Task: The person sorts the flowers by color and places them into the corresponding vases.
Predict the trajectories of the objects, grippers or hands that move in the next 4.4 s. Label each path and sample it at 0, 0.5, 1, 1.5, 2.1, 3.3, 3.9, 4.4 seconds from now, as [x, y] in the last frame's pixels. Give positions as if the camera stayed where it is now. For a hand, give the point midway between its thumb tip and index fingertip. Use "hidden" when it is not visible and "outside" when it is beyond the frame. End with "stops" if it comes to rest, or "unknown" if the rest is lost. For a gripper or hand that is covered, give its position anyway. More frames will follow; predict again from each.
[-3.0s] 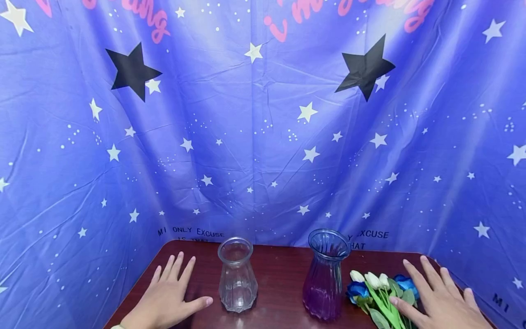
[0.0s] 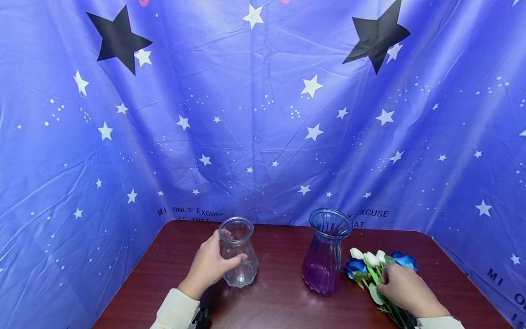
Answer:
white tulip: [379, 277] [381, 275] [382, 266] [385, 253] [386, 242] [385, 229] [382, 222] [377, 220]
right hand: [389, 288] [395, 286] [398, 273] [400, 260] [398, 251] [396, 227] [392, 222] [386, 224]

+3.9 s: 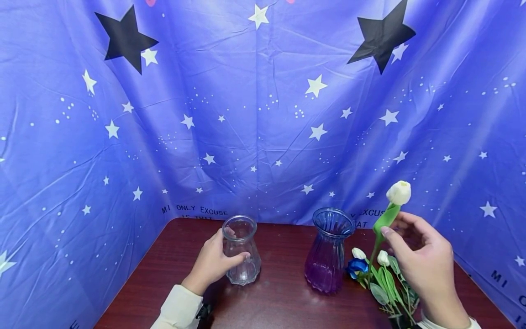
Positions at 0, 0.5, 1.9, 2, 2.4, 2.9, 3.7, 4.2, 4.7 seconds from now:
clear glass vase: [242, 251] [242, 251] [242, 250] [242, 251] [241, 250] [242, 250] [247, 253] [251, 257] [252, 257]
white tulip: [385, 222] [381, 219] [356, 215] [352, 216] [335, 217] [319, 222] [304, 227] [293, 231] [287, 234]
left hand: [248, 243] [248, 244] [248, 242] [248, 242] [248, 242] [248, 242] [254, 247] [260, 249] [260, 248]
right hand: [395, 222] [389, 224] [362, 217] [359, 217] [347, 218] [329, 223] [312, 230] [302, 234] [295, 236]

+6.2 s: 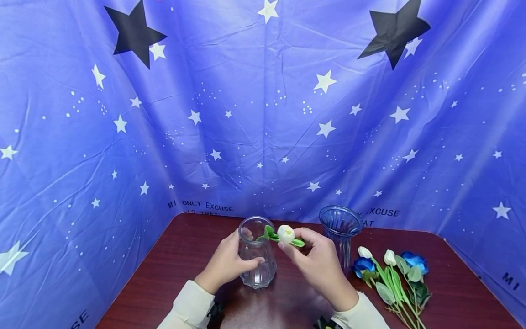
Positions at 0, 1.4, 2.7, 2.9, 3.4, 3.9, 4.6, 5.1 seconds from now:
white tulip: [276, 237] [255, 235] stops
right hand: [288, 242] [279, 250] [328, 257] [339, 251] [365, 238] [375, 234] [379, 239] [382, 245]

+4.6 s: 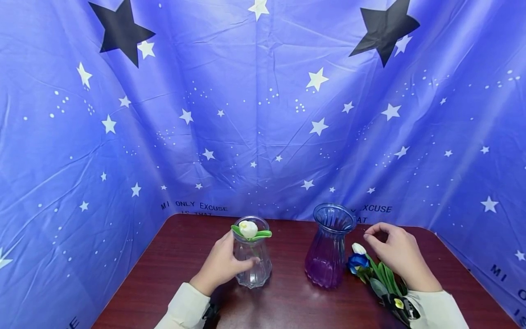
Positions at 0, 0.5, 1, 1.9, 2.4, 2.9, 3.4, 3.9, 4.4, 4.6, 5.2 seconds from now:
white tulip: [374, 267] [374, 267] [374, 267] [374, 267] [374, 267] [374, 267] [372, 267] [373, 267] [378, 262] [380, 261] [383, 256]
right hand: [372, 235] [375, 242] [377, 247] [379, 255] [380, 258] [379, 260] [378, 263] [379, 265] [380, 255] [381, 249] [382, 240]

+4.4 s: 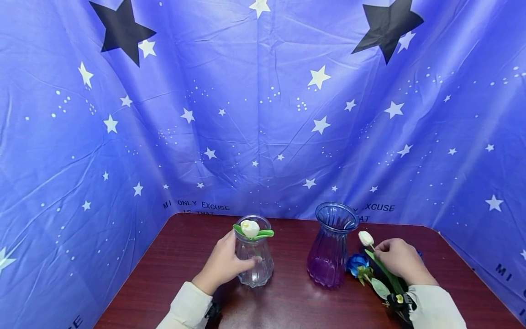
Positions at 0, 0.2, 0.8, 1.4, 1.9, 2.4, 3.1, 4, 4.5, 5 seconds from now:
white tulip: [381, 262] [383, 261] [386, 256] [390, 250] [393, 245] [396, 242] [394, 240] [384, 233] [380, 231] [378, 231]
right hand: [383, 254] [383, 248] [385, 240] [389, 228] [397, 223] [402, 218] [406, 215] [407, 218] [405, 219] [410, 220]

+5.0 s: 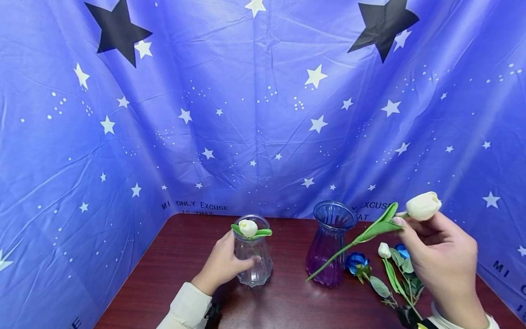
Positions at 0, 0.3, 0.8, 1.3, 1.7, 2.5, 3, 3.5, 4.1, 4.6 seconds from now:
white tulip: [376, 229] [375, 229] [369, 223] [369, 220] [367, 219] [351, 227] [337, 227] [322, 229] [310, 232] [298, 226]
right hand: [407, 217] [411, 219] [407, 222] [408, 224] [408, 228] [394, 232] [383, 231] [362, 236] [345, 236] [325, 226]

